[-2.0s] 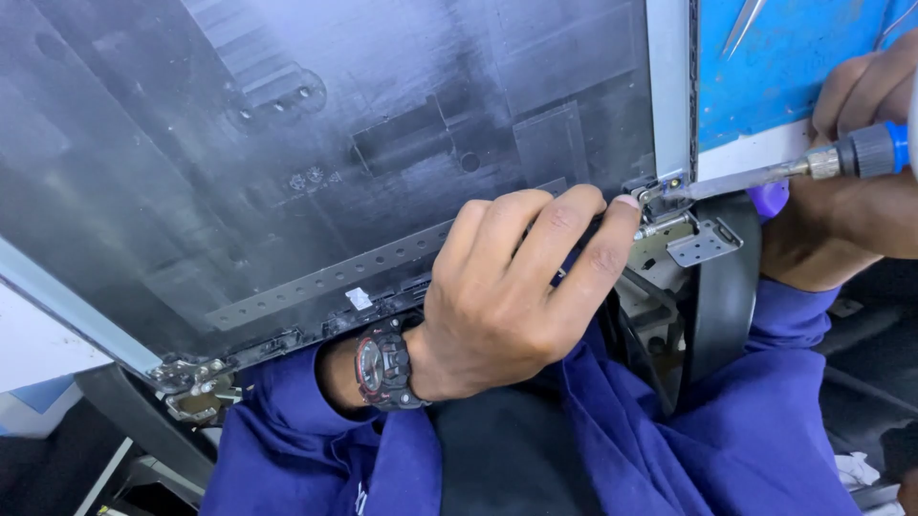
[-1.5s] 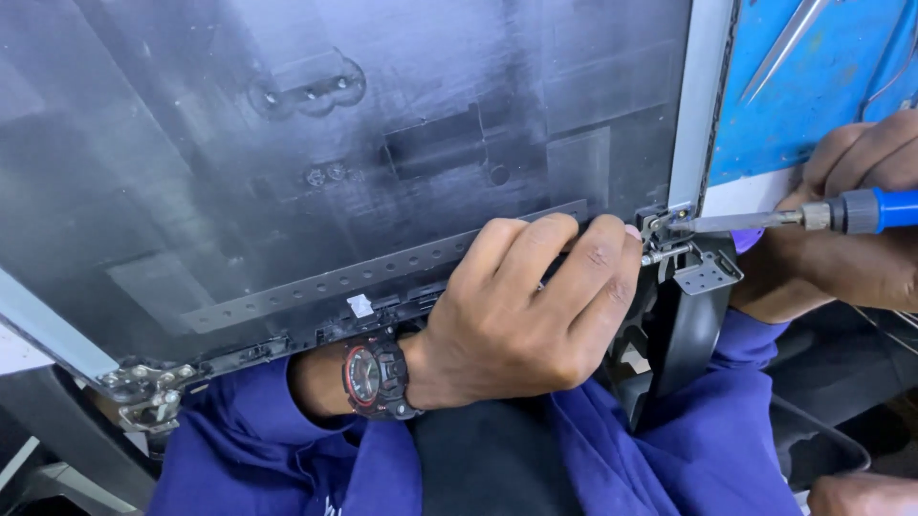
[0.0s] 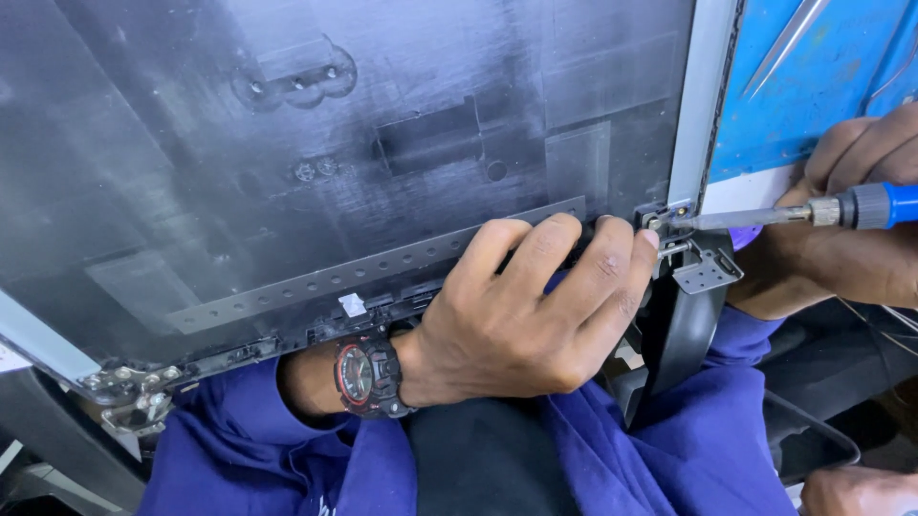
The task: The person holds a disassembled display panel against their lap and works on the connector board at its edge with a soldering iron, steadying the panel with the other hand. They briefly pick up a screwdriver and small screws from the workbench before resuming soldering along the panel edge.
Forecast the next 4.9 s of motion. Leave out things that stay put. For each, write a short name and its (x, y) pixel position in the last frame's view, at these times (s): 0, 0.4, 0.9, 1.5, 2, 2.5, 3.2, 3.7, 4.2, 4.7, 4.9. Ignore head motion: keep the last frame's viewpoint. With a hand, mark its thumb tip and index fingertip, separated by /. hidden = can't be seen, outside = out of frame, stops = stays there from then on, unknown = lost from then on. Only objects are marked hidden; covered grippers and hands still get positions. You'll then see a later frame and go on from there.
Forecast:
blue-handled soldering iron: (889, 205) (895, 206) (889, 194) (861, 168) (849, 169) (856, 173) (868, 300) (867, 304) (869, 297) (886, 263) (895, 263)
left hand: (651, 235)/(632, 243) (651, 237)/(654, 228) (649, 254)/(647, 248) (624, 224)/(650, 275) (616, 227)/(644, 280) (632, 226)/(662, 253) (639, 249)/(643, 272) (623, 257)/(640, 282) (631, 254)/(639, 279) (645, 266)/(640, 294) (633, 288)/(622, 287)
right hand: (879, 151)/(851, 204) (842, 139)/(849, 198) (860, 137)/(834, 180) outside/(861, 196) outside/(861, 204) (900, 147)/(871, 205) outside/(860, 323) outside/(884, 323) outside/(895, 310) outside/(890, 295) outside/(897, 303)

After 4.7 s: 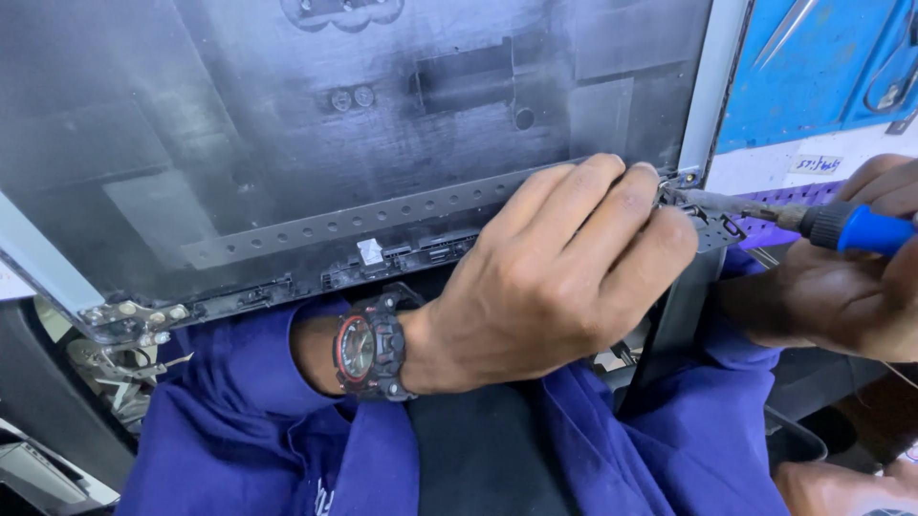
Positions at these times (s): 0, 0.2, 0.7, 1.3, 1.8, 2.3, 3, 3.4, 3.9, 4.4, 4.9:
blue-handled soldering iron: (865, 231) (873, 231) (865, 267) (822, 312) (772, 354) (755, 349) (786, 353) (836, 327) (788, 302) (900, 293) (901, 305)
left hand: (659, 198)/(650, 231) (644, 225)/(631, 231) (614, 224)/(616, 208) (790, 407)/(781, 254) (736, 365)/(740, 327) (680, 323)/(719, 304) (762, 367)/(763, 324) (658, 255)/(650, 245) (641, 208)/(643, 186) (641, 197)/(638, 173) (634, 194)/(630, 173)
right hand: outside/(867, 264) outside/(873, 271) outside/(895, 271) (905, 353)/(908, 305) (699, 350)/(752, 302) (708, 323)/(741, 298) (759, 339)/(797, 315) (869, 333)/(862, 328) (805, 336)/(807, 317) (899, 316)/(873, 315) (900, 341)/(884, 334)

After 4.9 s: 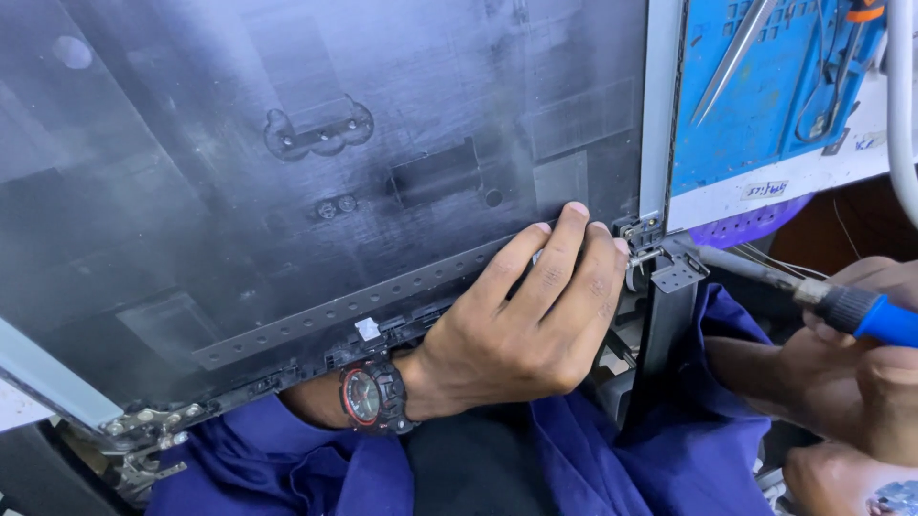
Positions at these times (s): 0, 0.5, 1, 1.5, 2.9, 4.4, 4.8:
blue-handled soldering iron: (881, 320) (842, 350) (804, 320) (796, 316) (791, 310) (776, 314) (779, 315)
left hand: (624, 264)/(617, 240) (599, 273)/(595, 265) (592, 271)/(591, 267) (588, 277)/(590, 268) (604, 252)/(608, 229) (626, 254)/(628, 248) (625, 243)/(635, 220)
right hand: (885, 354)/(870, 347) (899, 314)/(879, 314) (865, 344)/(916, 362) (855, 323)/(867, 344) (839, 327)/(816, 335) (808, 319)/(795, 337) (804, 324)/(801, 328)

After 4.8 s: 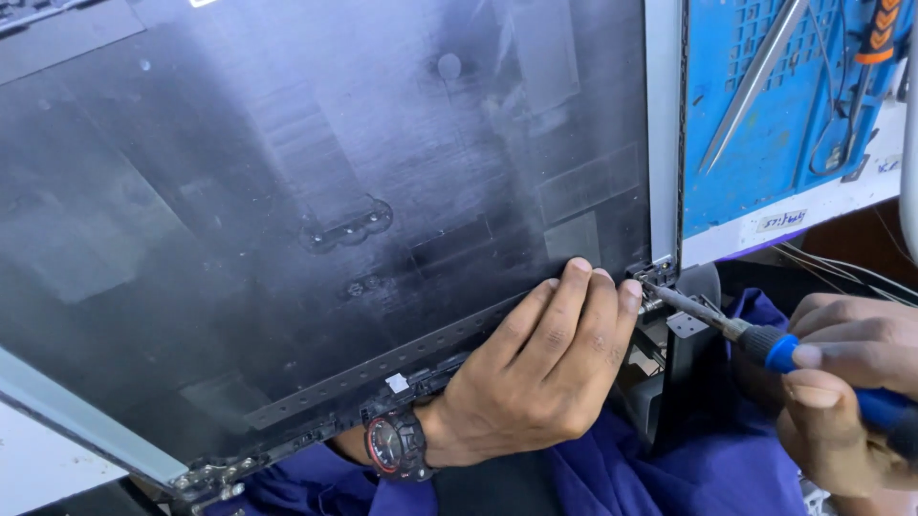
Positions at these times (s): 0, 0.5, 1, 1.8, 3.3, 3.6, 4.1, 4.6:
blue-handled soldering iron: (785, 354) (773, 371) (780, 367) (782, 345) (799, 341) (794, 352) (787, 358) (768, 383)
left hand: (624, 304)/(633, 283) (622, 301)/(633, 279) (623, 300)/(627, 281) (630, 305)/(651, 289) (616, 293)/(623, 289) (609, 288)/(621, 289) (608, 291)/(615, 282) (616, 292)/(623, 284)
right hand: (808, 365)/(807, 367) (789, 394)/(786, 379) (791, 387)/(788, 373) (809, 362)/(806, 352) (770, 351)/(830, 352) (823, 358)/(815, 356) (796, 362)/(797, 369) (772, 387)/(780, 408)

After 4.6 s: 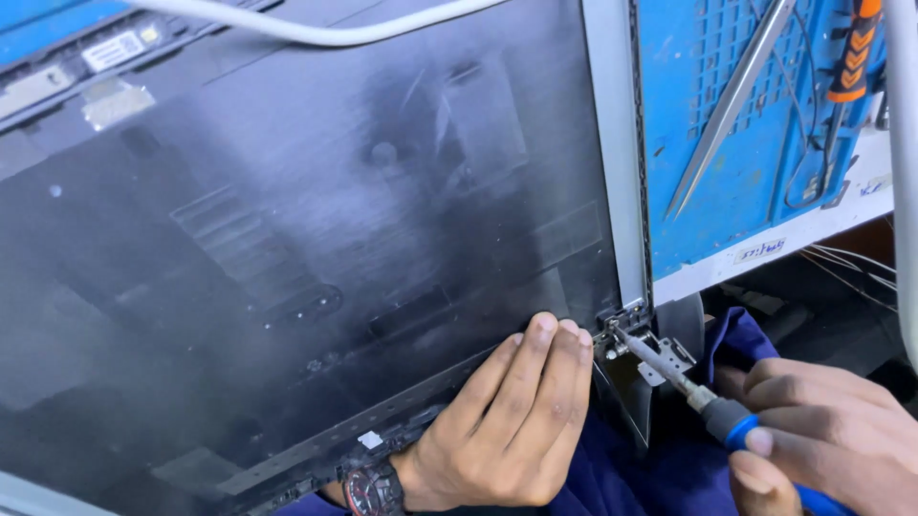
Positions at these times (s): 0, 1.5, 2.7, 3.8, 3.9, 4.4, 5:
blue-handled soldering iron: (743, 433) (785, 470) (781, 445) (766, 383) (766, 383) (772, 387) (780, 411)
left hand: (584, 345)/(591, 337) (579, 342)/(584, 325) (571, 342)/(579, 327) (567, 364)/(567, 346) (567, 362)/(566, 347) (565, 366)/(570, 351) (562, 388)/(570, 365)
right hand: (745, 441)/(756, 457) (770, 459)/(770, 461) (740, 425)/(811, 468) (772, 381)/(787, 395) (769, 382)/(792, 398) (768, 367)/(783, 399) (748, 387)/(832, 401)

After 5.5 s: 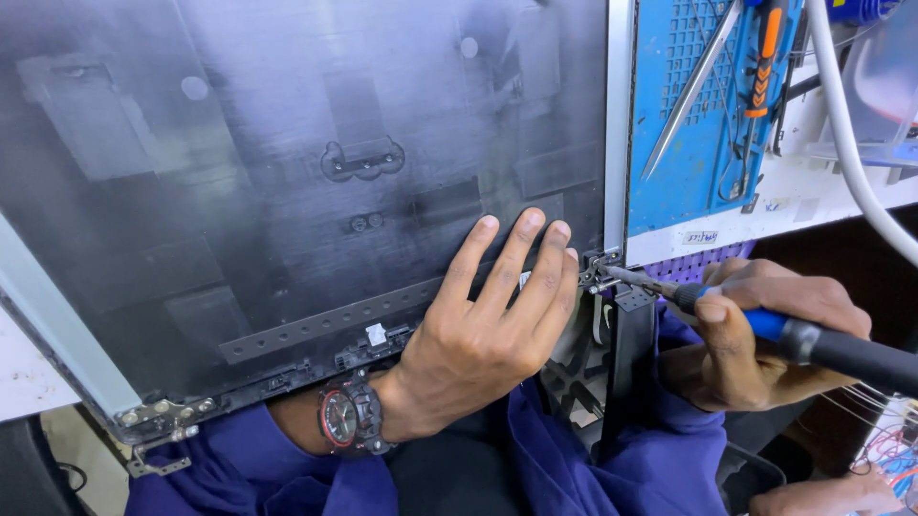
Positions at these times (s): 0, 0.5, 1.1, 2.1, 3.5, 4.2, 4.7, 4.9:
blue-handled soldering iron: (720, 305) (722, 302) (724, 300) (728, 298) (729, 292) (726, 291) (726, 287) (726, 299)
right hand: (706, 296)/(744, 299) (711, 289)/(745, 293) (708, 289)/(766, 291) (708, 284)/(752, 291) (712, 276)/(770, 284) (713, 271)/(754, 297) (718, 275)/(742, 297) (715, 287)/(748, 304)

